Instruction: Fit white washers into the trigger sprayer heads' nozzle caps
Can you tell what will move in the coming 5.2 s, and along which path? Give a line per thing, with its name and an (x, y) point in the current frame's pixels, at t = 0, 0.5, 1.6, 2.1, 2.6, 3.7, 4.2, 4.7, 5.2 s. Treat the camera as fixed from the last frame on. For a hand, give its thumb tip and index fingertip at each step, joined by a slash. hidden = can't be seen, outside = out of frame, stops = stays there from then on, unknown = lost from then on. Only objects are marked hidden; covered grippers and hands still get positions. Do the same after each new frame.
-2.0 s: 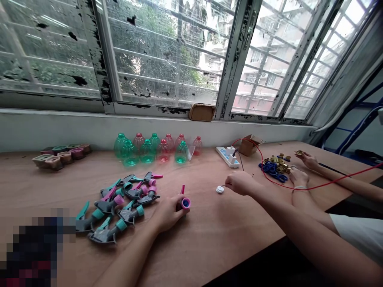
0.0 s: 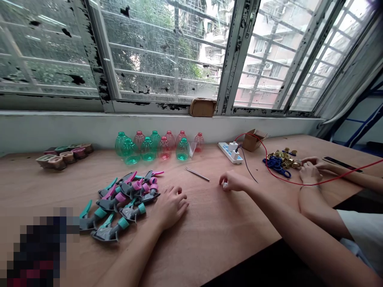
right hand: (226, 190)/(220, 186) (207, 175)/(206, 176) (213, 162)/(213, 174) (222, 161)/(219, 174) unknown

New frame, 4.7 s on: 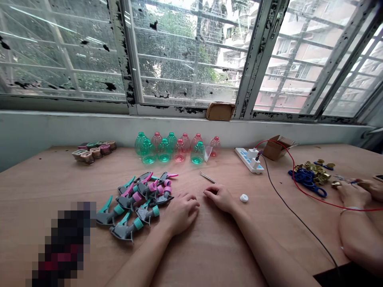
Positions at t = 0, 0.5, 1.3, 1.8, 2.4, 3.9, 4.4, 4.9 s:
grey and pink trigger sprayer head: (163, 199) (163, 201) (196, 206) (200, 208) (200, 206) (192, 197) (191, 200) (192, 201)
left hand: (197, 209)/(200, 208) (195, 205)/(196, 201) (194, 206)/(200, 201) (195, 214)/(208, 205) (201, 215)/(208, 204) (194, 204)/(199, 189) (195, 206)/(199, 190) (196, 207)/(201, 198)
right hand: (205, 192)/(203, 195) (205, 192)/(204, 196) (205, 193)/(204, 197) (216, 184)/(215, 187) (244, 199)/(243, 193) (194, 204)/(191, 194) (197, 202)/(193, 200) (196, 203)/(193, 203)

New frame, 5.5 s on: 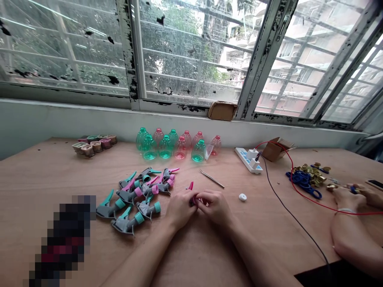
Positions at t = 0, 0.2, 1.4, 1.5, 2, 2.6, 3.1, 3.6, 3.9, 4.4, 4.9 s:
grey and pink trigger sprayer head: (192, 198) (191, 198) (192, 198) (192, 198) (193, 198) (192, 195) (198, 188) (213, 180) stops
grey and pink trigger sprayer head: (164, 187) (164, 187) (164, 187) (164, 187) (164, 187) (164, 187) (164, 187) (164, 187) (163, 185) (168, 187) (172, 189)
left hand: (194, 204)/(202, 198) (196, 204)/(201, 197) (194, 204)/(200, 195) (193, 203)/(199, 194) (192, 205)/(199, 199) (192, 203)/(198, 189) (195, 201)/(198, 184) (194, 205)/(198, 192) (187, 194)/(183, 181) (186, 198)/(189, 189) (181, 196)/(187, 192)
right hand: (198, 201)/(195, 202) (198, 200)/(194, 200) (197, 200)/(193, 200) (197, 200)/(192, 201) (197, 201)/(193, 202) (197, 201)/(194, 194) (202, 192)/(201, 186) (213, 183)/(216, 183) (212, 182)/(214, 178) (242, 189)/(244, 187) (242, 196)/(242, 195)

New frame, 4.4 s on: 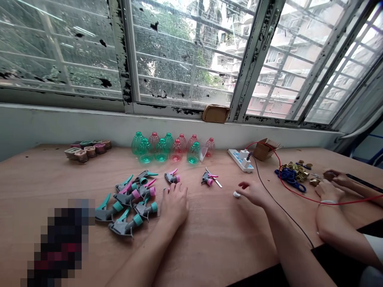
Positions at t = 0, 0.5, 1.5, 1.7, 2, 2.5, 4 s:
grey and pink trigger sprayer head: (166, 190) (171, 191) (195, 200) stops
white washer: hidden (237, 192) (201, 199) (200, 201) (198, 202) (198, 203) hidden
left hand: (184, 200)/(187, 190) (180, 199)/(185, 194) (200, 206)/(202, 199) (199, 207)/(202, 199) (196, 208)/(202, 198) (199, 206)/(203, 200) (198, 207)/(205, 198)
right hand: (237, 189)/(238, 187) (237, 195)/(237, 195) (200, 203)/(199, 197) (199, 206)/(198, 199) (198, 206)/(196, 196) (199, 203)/(197, 203) (199, 203)/(197, 203)

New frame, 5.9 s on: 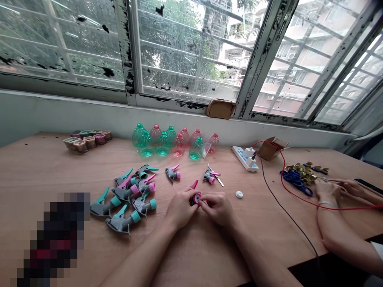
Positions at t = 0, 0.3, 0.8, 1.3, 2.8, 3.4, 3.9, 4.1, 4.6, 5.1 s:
grey and pink trigger sprayer head: (194, 197) (196, 198) (194, 180) (200, 178) stops
grey and pink trigger sprayer head: (172, 174) (172, 174) (172, 174) (172, 174) (188, 194) (188, 194) (187, 192) (186, 190) (186, 192) (188, 194)
white washer: hidden hidden hidden hidden hidden (237, 191) (218, 183) (194, 190) (190, 193) hidden
left hand: (198, 203)/(203, 195) (195, 206)/(202, 185) (195, 197)/(194, 180) (196, 202)/(196, 192) (190, 201)/(196, 191) (190, 200)/(196, 192) (187, 199)/(194, 187) (189, 197)/(193, 183) (187, 200)/(193, 185) (190, 200)/(197, 190)
right hand: (201, 202)/(198, 202) (198, 204)/(197, 194) (196, 185)/(196, 180) (200, 181)/(203, 172) (234, 190)/(237, 188) (237, 195)/(237, 193) (216, 189)/(215, 184) (194, 195)/(194, 192) (187, 198)/(188, 188) (193, 195)/(189, 194)

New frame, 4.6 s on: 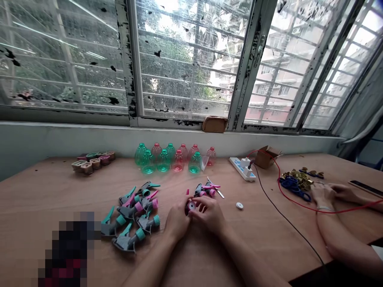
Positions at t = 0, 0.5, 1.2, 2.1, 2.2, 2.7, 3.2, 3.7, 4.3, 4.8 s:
grey and pink trigger sprayer head: (189, 206) (191, 208) (192, 209) (192, 208) (192, 209) (192, 208) (192, 209) (192, 207) (193, 191) (191, 194)
left hand: (190, 213)/(195, 198) (193, 213)/(199, 203) (194, 213)/(201, 204) (193, 213)/(199, 204) (193, 213)/(200, 205) (193, 213)/(200, 205) (194, 213)/(202, 206) (191, 216)/(197, 198) (195, 211)/(193, 210) (176, 200)/(179, 196)
right hand: (190, 211)/(190, 201) (196, 208)/(192, 207) (196, 208)/(193, 210) (196, 208)/(195, 211) (196, 208)/(195, 211) (195, 208)/(195, 210) (195, 208)/(195, 211) (194, 214)/(193, 203) (193, 192)/(193, 188) (227, 196)/(228, 193)

